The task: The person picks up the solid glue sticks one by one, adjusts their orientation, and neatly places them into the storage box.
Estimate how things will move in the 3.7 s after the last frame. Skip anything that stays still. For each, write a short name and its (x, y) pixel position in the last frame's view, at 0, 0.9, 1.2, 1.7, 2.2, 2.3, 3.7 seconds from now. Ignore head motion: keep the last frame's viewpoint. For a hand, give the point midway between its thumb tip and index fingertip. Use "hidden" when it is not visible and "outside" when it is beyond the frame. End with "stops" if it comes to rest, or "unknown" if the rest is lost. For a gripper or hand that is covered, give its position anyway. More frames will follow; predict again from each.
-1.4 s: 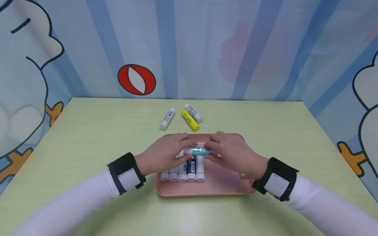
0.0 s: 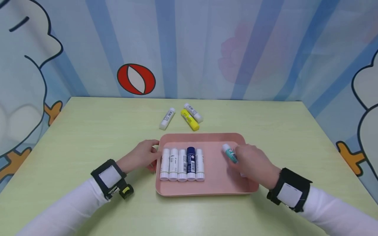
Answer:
green-labeled glue stick: (231, 155) (231, 159) (230, 159) (234, 162) stops
left hand: (164, 146) (164, 146) (164, 146) (165, 147) (165, 147) (165, 147) (165, 117)
right hand: (229, 159) (228, 162) (229, 163) (240, 151) stops

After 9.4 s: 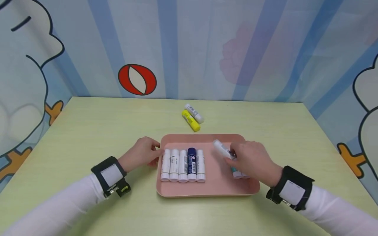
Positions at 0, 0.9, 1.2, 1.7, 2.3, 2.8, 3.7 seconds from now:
white glue stick: (224, 151) (222, 160) (221, 159) (224, 162) stops
left hand: (165, 149) (165, 148) (165, 148) (165, 148) (165, 149) (166, 150) (175, 121)
right hand: (226, 155) (221, 165) (221, 165) (222, 163) (238, 148) (244, 151) (240, 154)

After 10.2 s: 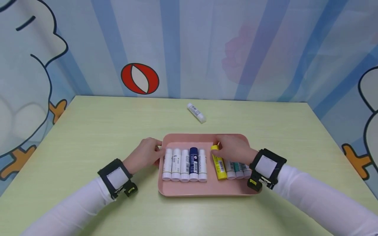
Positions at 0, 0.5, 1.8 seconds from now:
right hand: (210, 148) (211, 149) (211, 134)

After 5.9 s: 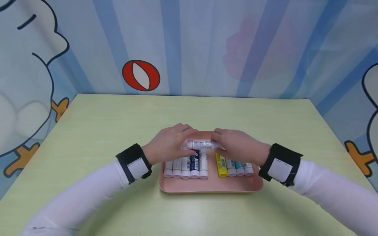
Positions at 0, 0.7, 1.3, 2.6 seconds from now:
white glue stick: (203, 145) (202, 147) (202, 133) (217, 133)
left hand: (196, 142) (197, 146) (199, 137) (170, 137)
right hand: (211, 147) (211, 147) (211, 124) (218, 119)

